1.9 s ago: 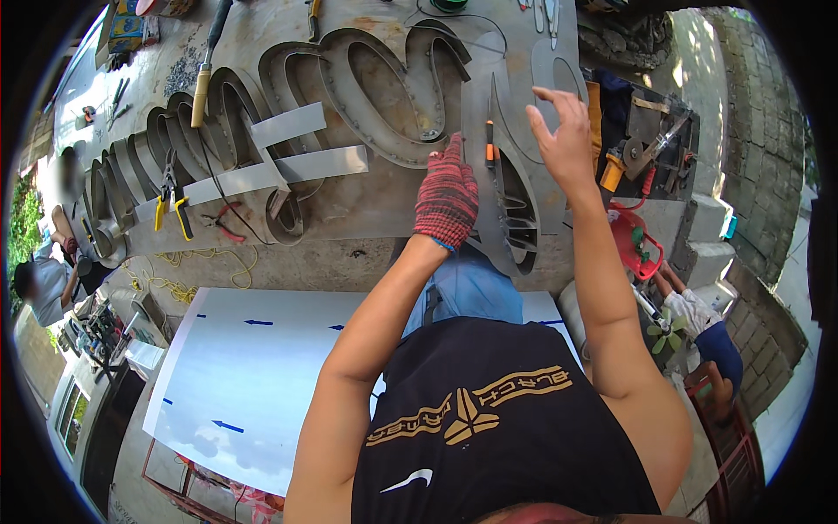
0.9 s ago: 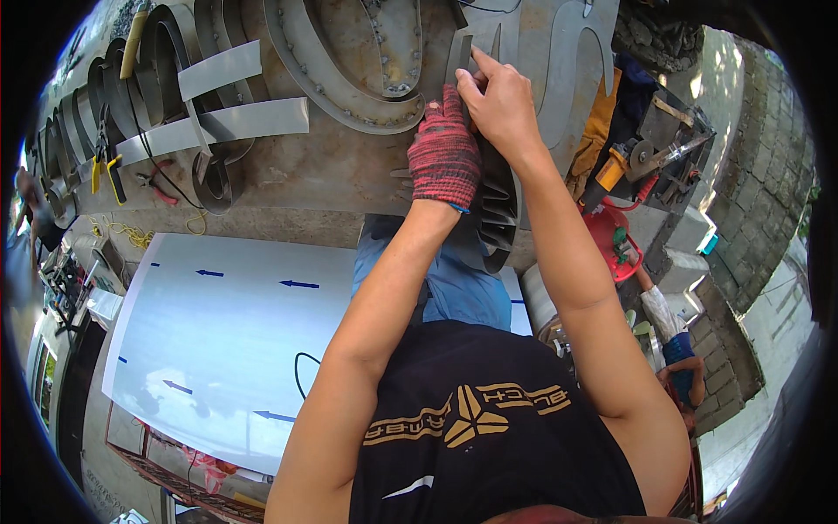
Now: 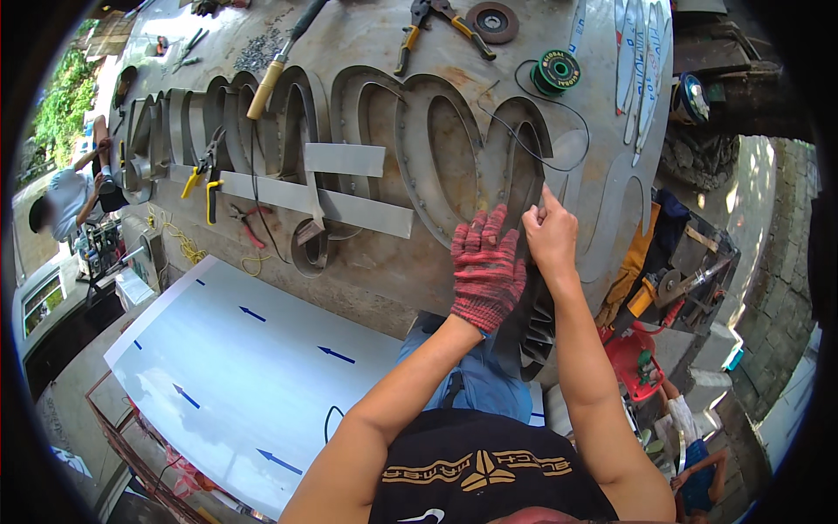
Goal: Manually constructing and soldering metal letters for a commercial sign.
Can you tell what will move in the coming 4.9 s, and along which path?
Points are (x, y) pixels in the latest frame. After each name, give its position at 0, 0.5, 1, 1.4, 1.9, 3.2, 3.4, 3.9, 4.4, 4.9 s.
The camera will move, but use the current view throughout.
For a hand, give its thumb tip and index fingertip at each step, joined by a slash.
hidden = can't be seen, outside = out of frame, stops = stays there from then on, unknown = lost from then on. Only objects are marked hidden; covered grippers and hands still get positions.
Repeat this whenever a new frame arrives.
narrow flexible metal strip: (522, 236) (529, 202) (530, 238) (531, 229) (535, 220) (567, 332) (552, 333) (553, 333) (549, 340) (543, 337)
left hand: (520, 263)/(513, 233) (539, 228)/(530, 197) (522, 230)/(514, 210) (535, 243)/(520, 198) (516, 249)/(521, 224) (504, 351)/(513, 330) (492, 341)/(502, 317) (497, 359)/(502, 333) (516, 355)/(525, 337) (505, 349)/(520, 330)
right hand: (534, 209)/(546, 186) (534, 199)/(545, 180) (539, 225)/(543, 206) (538, 213)/(544, 196) (550, 222)/(566, 187) (598, 330)/(618, 335) (587, 346)/(604, 353) (588, 332)/(603, 333) (570, 343)/(586, 351) (566, 340)/(578, 348)

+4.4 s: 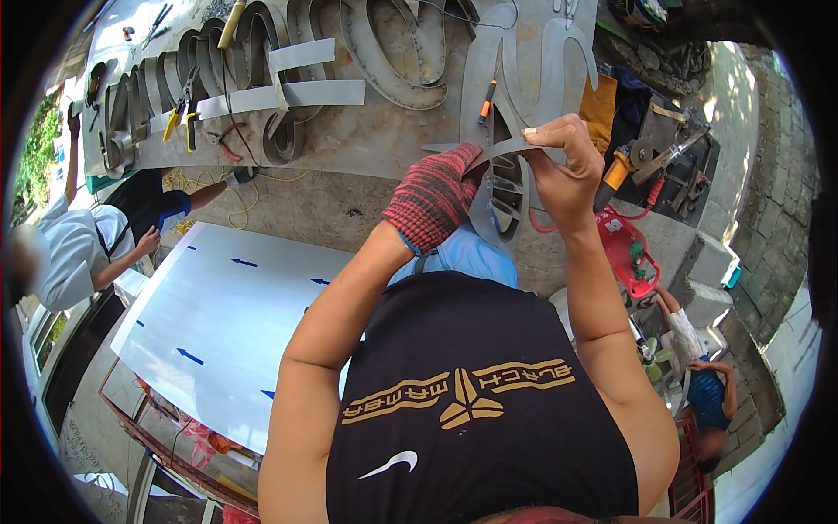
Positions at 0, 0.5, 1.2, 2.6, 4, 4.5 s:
narrow flexible metal strip: (499, 148) (493, 148) (478, 134) (466, 130) (479, 142) (479, 144)
left hand: (473, 175)/(479, 160) (462, 174)/(474, 155) (470, 104)/(463, 79) (472, 75)/(465, 68) (483, 100)/(471, 64) (487, 103)/(471, 65)
right hand: (520, 145)/(533, 139) (515, 143)/(524, 139) (508, 137)/(513, 123) (460, 181)/(471, 139) (481, 182)/(483, 140) (481, 181)/(483, 141)

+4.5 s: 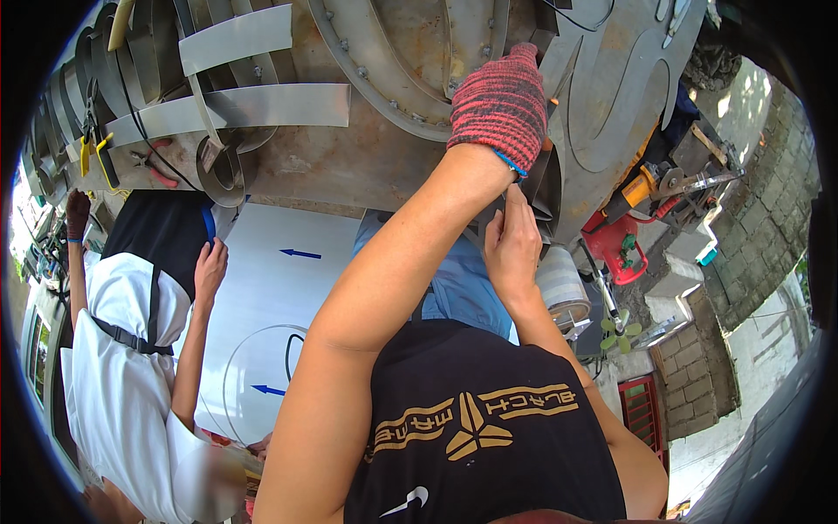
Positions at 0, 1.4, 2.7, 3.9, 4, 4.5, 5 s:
narrow flexible metal strip: (513, 181) (511, 174) (511, 176) (511, 177) (510, 177) (508, 170) (501, 152)
left hand: (535, 125)/(522, 60) (532, 75)/(519, 65) (535, 75)/(520, 65) (537, 76)/(524, 67) (534, 76)/(520, 66) (532, 72)/(518, 63) (520, 67)/(506, 58)
right hand: (503, 219)/(517, 172) (500, 219)/(514, 170) (501, 217)/(517, 168) (502, 217)/(517, 169) (502, 217)/(517, 168) (498, 216)/(513, 167) (535, 209)/(566, 162)

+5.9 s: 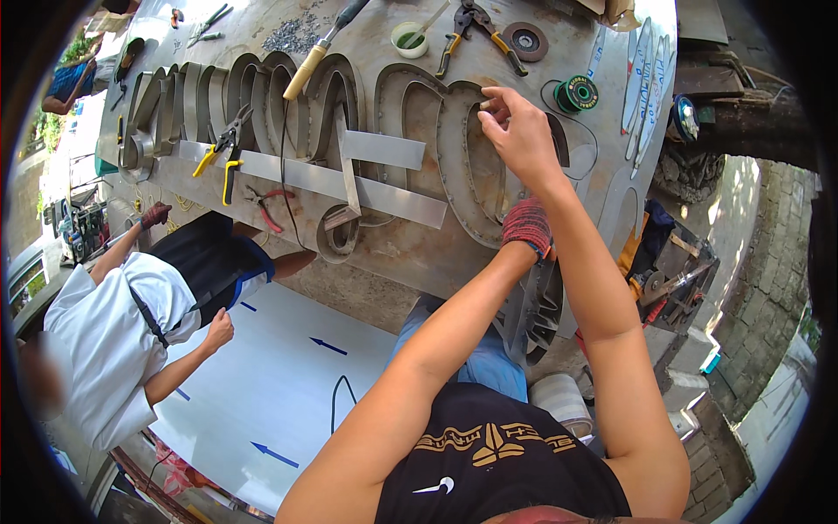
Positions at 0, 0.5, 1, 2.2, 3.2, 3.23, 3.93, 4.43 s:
narrow flexible metal strip: (534, 272) hidden hidden (509, 249) (505, 238) (505, 237) (532, 244) (533, 240)
small white cup of green flux: (410, 41) (410, 41) (407, 37) (609, 172) hidden hidden (611, 179) (611, 179)
thin metal flux applicator stick: (428, 24) (428, 24) (424, 20) (624, 172) hidden hidden (637, 177) (637, 177)
left hand: (560, 221)/(555, 227) (567, 231)/(561, 228) (555, 234)/(549, 228) (538, 204)/(529, 198) (536, 201)/(532, 181) (536, 202)/(533, 182) (546, 204)/(537, 194) (554, 200)/(546, 180)
right hand: (483, 115)/(486, 93) (408, 60)/(443, 31) (399, 54)/(423, 30) (595, 181)/(619, 168) (635, 190)/(642, 186) (620, 200)/(628, 192) (529, 257)/(535, 240) (529, 257)/(534, 242)

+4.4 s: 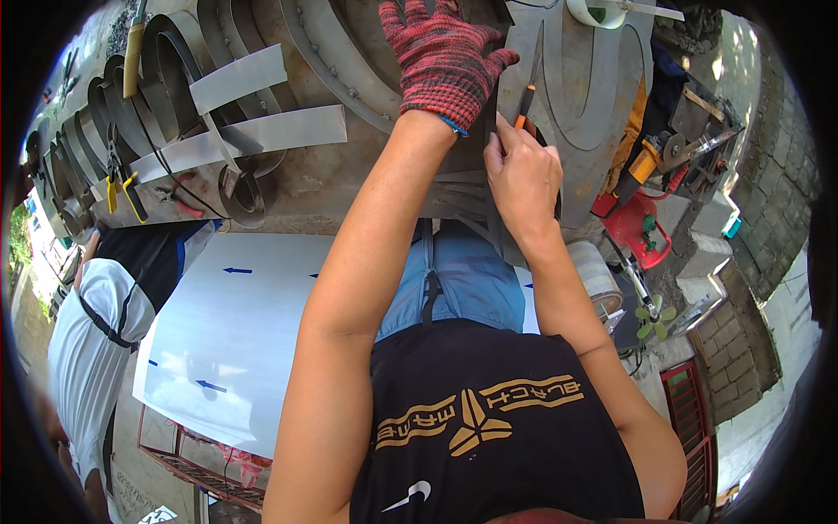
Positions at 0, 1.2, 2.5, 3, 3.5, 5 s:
left hand: (512, 51)/(491, 26) (507, 58)/(488, 40) (491, 51)/(472, 28) (496, 54)/(475, 34) (510, 58)/(488, 40) (510, 59)/(488, 37)
right hand: (496, 138)/(499, 115) (488, 163)/(499, 128) (482, 177)/(492, 136) (493, 178)/(501, 138) (497, 179)/(504, 139) (496, 166)/(510, 116)

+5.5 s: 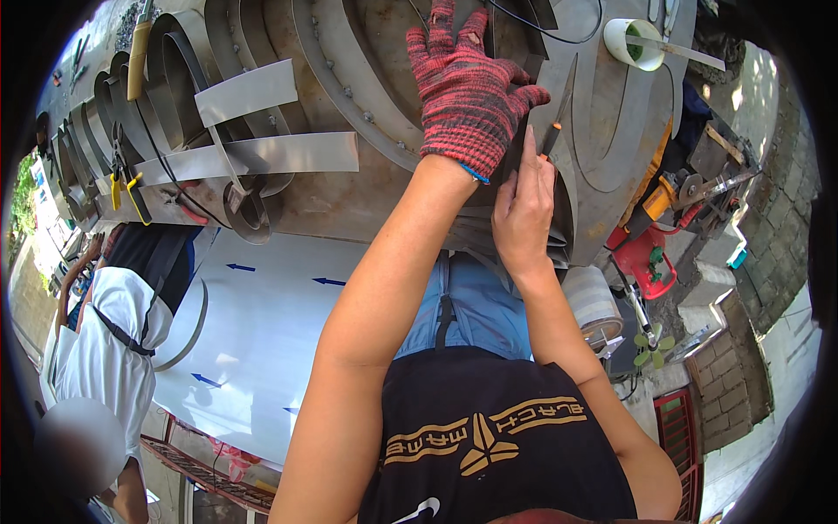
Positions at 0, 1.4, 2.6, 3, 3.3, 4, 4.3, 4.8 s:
narrow flexible metal strip: (521, 138) (514, 157) (491, 145) stops
thin metal flux applicator stick: (676, 50) (676, 50) hidden hidden hidden (594, 89) (582, 94) (588, 96)
left hand: (540, 94)/(519, 65) (531, 92)/(512, 60) (510, 77)/(492, 45) (511, 83)/(498, 51) (513, 80)/(497, 50) stops
right hand: (515, 178)/(531, 127) (625, 155)/(650, 126) (680, 47)/(676, 62) (673, 47)/(674, 60) (707, 82)/(700, 77) (602, 85)/(594, 87) (588, 90)/(583, 94) (593, 94)/(591, 97)

